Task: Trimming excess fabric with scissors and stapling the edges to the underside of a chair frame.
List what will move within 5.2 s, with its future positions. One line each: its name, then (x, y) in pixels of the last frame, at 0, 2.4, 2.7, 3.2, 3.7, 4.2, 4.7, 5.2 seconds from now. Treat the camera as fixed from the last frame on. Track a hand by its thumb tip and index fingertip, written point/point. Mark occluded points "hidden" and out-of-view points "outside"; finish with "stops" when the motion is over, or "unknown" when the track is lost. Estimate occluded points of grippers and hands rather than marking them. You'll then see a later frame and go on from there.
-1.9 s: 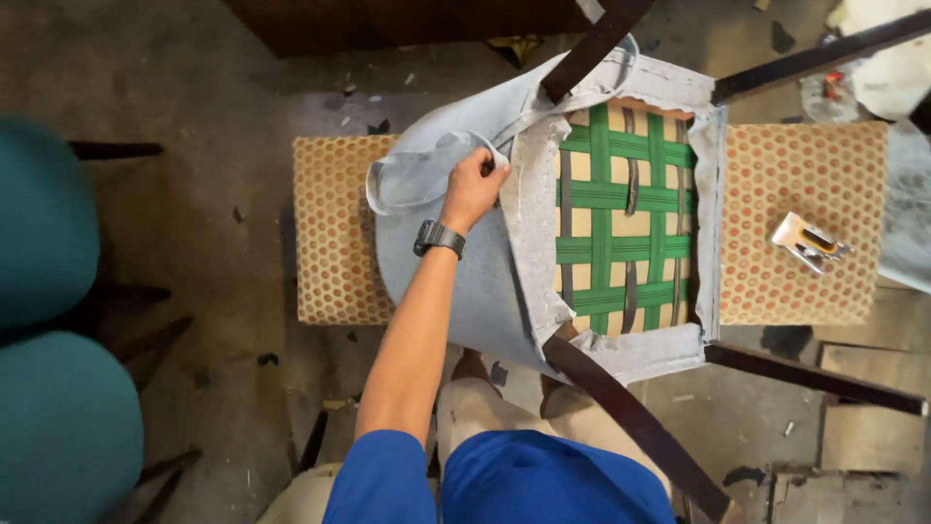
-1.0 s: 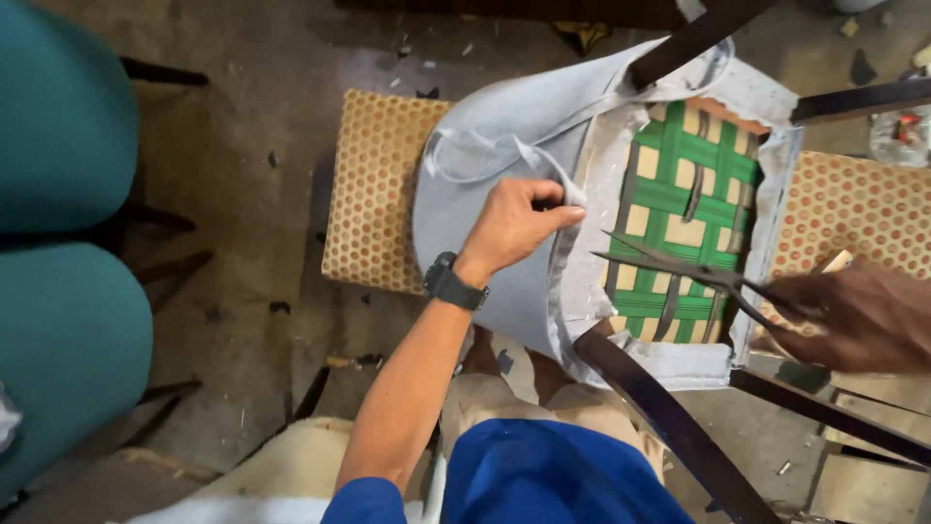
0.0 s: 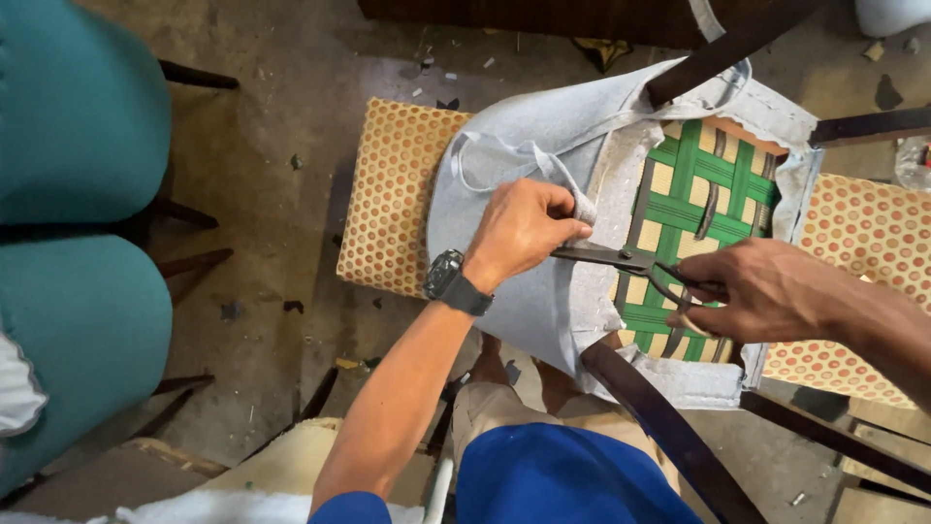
large dark metal scissors: (640, 265) hidden hidden outside outside outside outside outside
short grey fabric trim strip: hidden hidden hidden (569, 369) (570, 374) (563, 353) (555, 349) (564, 341)
left hand: (592, 227)/(547, 234) outside (440, 170)/(442, 169) (489, 381)/(493, 385) (597, 384)/(596, 392) (587, 373)/(583, 379) (582, 369)/(576, 378) (587, 378)/(589, 366)

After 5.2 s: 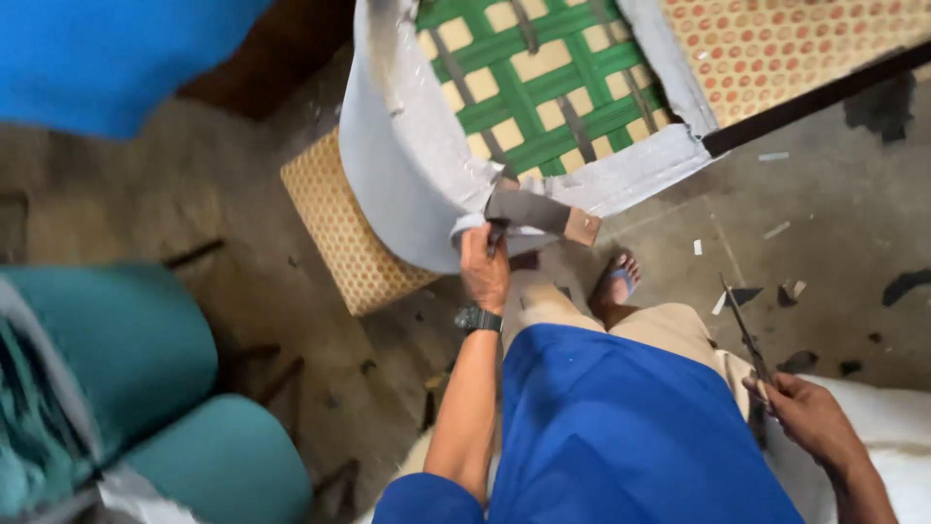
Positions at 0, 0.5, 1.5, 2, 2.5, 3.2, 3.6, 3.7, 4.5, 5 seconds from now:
large dark metal scissors: (752, 349) (645, 386) (601, 399) (561, 350) (550, 306) (547, 301) stops
short grey fabric trim strip: (468, 224) (511, 237) (510, 240) (509, 317) (503, 311) (501, 314) (504, 311) (501, 310) (500, 320) (502, 328)
left hand: (500, 237)/(492, 226) (497, 241)/(491, 247) (501, 242)/(508, 232) (535, 262)/(524, 272) (528, 260)/(517, 265) (525, 262)/(510, 267) (531, 257)/(515, 270) (526, 257)/(514, 269) (528, 259)/(511, 272) (530, 269)/(517, 277)
right hand: (749, 382)/(773, 410) (633, 421)/(638, 448) (582, 422)/(592, 454) (558, 395)/(567, 416) (553, 341)/(564, 356) (550, 338)/(564, 348) (543, 342)/(558, 351) (543, 340)/(558, 351) stops

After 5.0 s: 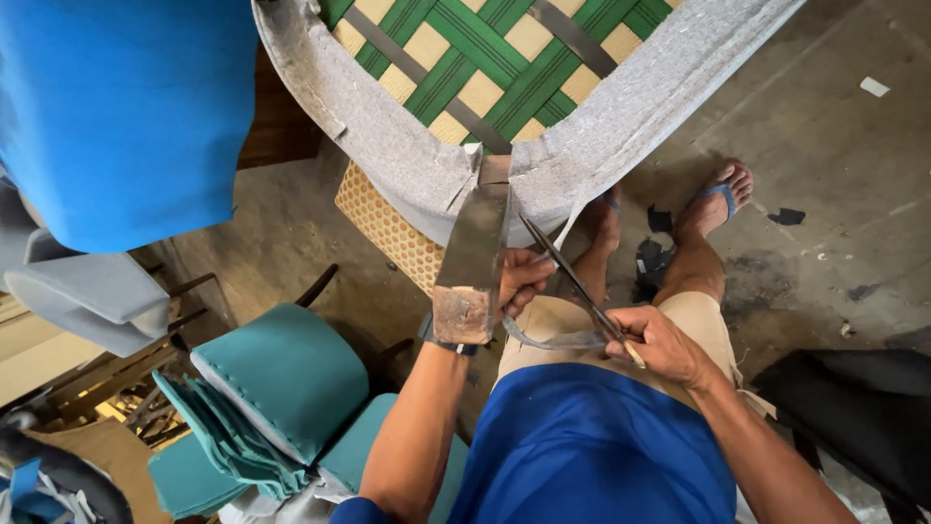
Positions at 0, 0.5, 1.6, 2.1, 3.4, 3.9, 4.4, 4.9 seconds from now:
large dark metal scissors: (586, 295) (584, 293) (680, 374) (647, 372) (634, 365) (637, 368) (588, 363) (566, 322)
short grey fabric trim strip: (545, 341) (547, 340) (501, 222) (499, 221) (485, 235) (487, 235) (512, 273) (492, 355)
left hand: (554, 265)/(542, 278) (553, 263)/(545, 272) (480, 229)/(477, 228) (478, 223)/(468, 227) (475, 243)/(467, 232) (472, 242)/(469, 237) (508, 276)/(510, 280) (505, 292)/(508, 293)
right hand: (596, 345)/(622, 350) (597, 346)/(622, 348) (674, 431)/(706, 455) (641, 426)/(672, 453) (636, 424)/(669, 447) (639, 427)/(679, 450) (606, 418)/(633, 430) (584, 375)/(613, 382)

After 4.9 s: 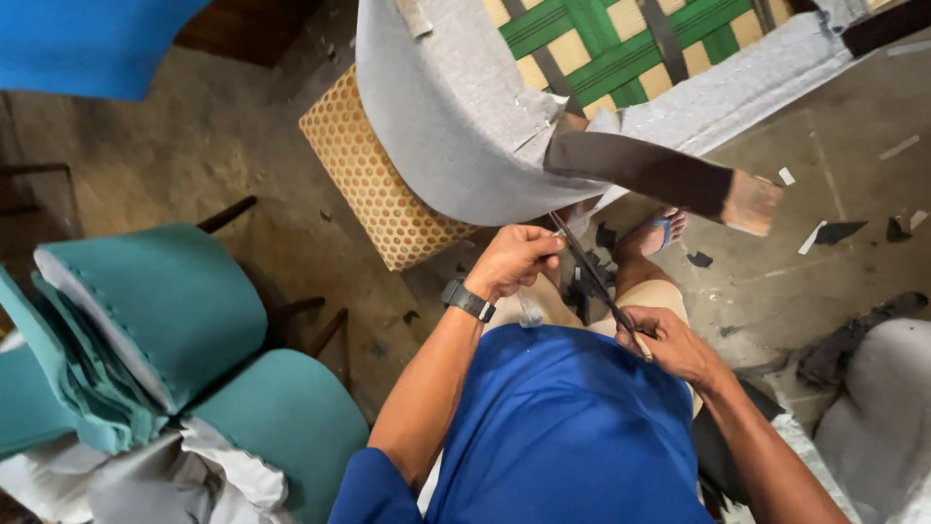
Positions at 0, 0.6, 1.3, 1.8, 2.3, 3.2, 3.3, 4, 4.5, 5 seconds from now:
large dark metal scissors: (601, 287) (596, 281) (597, 284) (596, 276) (662, 322) (705, 350) (708, 351) (725, 362) (721, 349) (710, 287)
short grey fabric trim strip: (529, 303) (524, 303) (526, 307) (526, 309) (548, 248) (574, 263) (567, 261) (639, 251) (672, 235) (653, 228)
left hand: (563, 244)/(560, 247) (563, 243)/(558, 248) (568, 247)/(560, 253) (570, 244)/(554, 252) (555, 214)/(569, 253) (603, 230)/(598, 235) (589, 225)/(587, 226) (635, 247)/(629, 261) (678, 259)/(660, 263) (657, 267)/(642, 262)
right hand: (610, 336)/(634, 347) (607, 330)/(628, 338) (609, 331)/(629, 340) (611, 327)/(633, 332) (669, 376)/(674, 384) (705, 408)/(727, 425) (707, 406)/(735, 425) (719, 415)/(744, 439) (710, 409)/(716, 428) (684, 333)/(690, 363)

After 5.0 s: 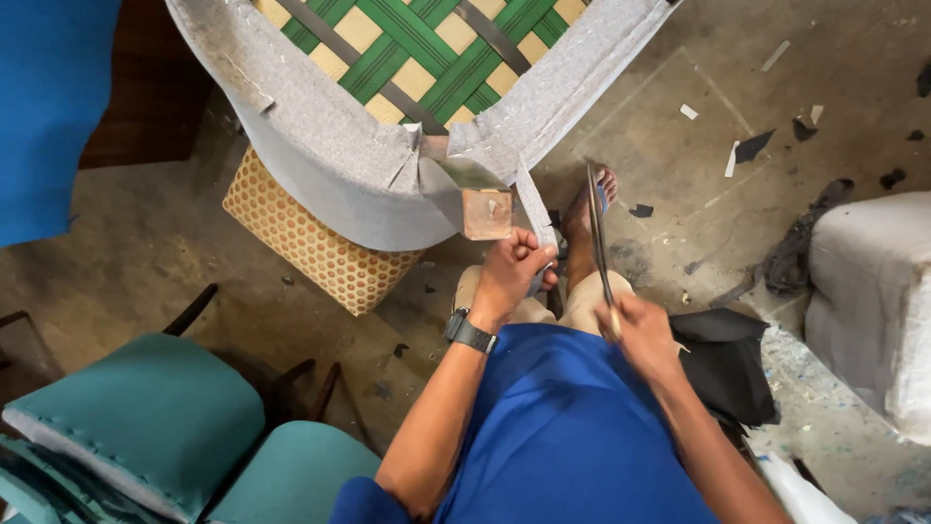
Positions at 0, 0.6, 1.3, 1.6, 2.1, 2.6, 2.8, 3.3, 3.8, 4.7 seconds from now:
large dark metal scissors: (601, 255) (567, 196) (588, 189) (593, 187) (613, 228) (576, 304) (567, 305) (561, 301) (558, 303) (557, 312)
short grey fabric trim strip: (538, 215) (540, 205) (553, 202) (555, 198) (557, 206) (550, 214) (540, 209) (535, 206) (534, 208) (529, 282)
left hand: (553, 250)/(541, 248) (554, 259)/(547, 248) (576, 267)/(563, 248) (564, 247)/(568, 246) (563, 248)/(558, 244) (557, 255)/(559, 261) (549, 258)/(550, 265) (544, 260)/(546, 267) (538, 259)/(537, 255) (520, 272)/(526, 283)
right hand: (591, 304)/(606, 330) (552, 232)/(559, 244) (570, 226)/(575, 237) (574, 225)/(578, 237) (597, 275)/(597, 299) (571, 347)/(580, 377) (564, 350)/(574, 378) (558, 352)/(574, 375) (556, 356)/(579, 380) (551, 345)/(567, 370)

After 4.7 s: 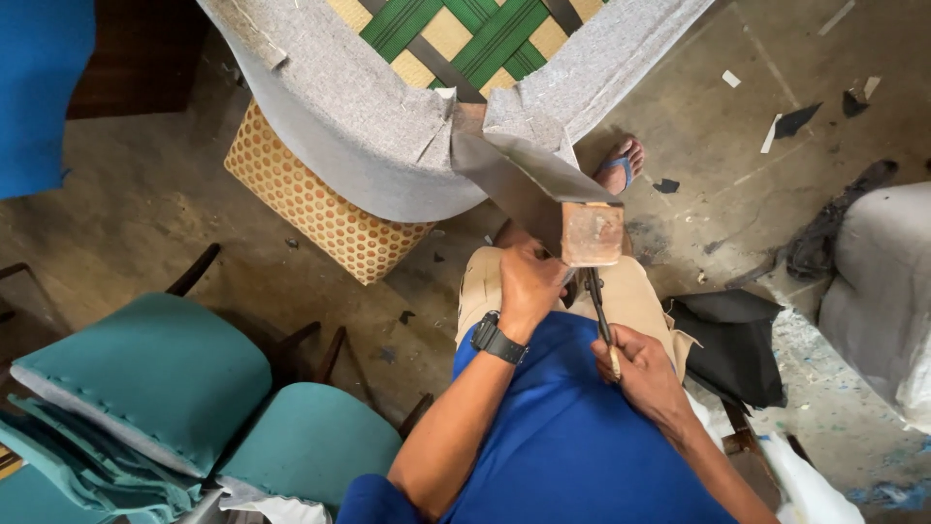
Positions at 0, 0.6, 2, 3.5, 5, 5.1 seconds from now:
large dark metal scissors: (599, 306) (596, 299) (588, 280) (645, 303) (556, 268) (554, 265)
short grey fabric trim strip: (569, 271) (571, 262) (569, 261) (518, 221) stops
left hand: (559, 259)/(565, 271) (561, 241)/(565, 245) (570, 231)/(572, 229) (525, 222)/(525, 217) (496, 217)/(510, 227) (496, 215)/(510, 225)
right hand: (592, 341)/(608, 367) (588, 332)/(605, 360) (581, 314)/(600, 345) (646, 349)/(661, 374) (573, 315)/(599, 334) (573, 311)/(600, 328)

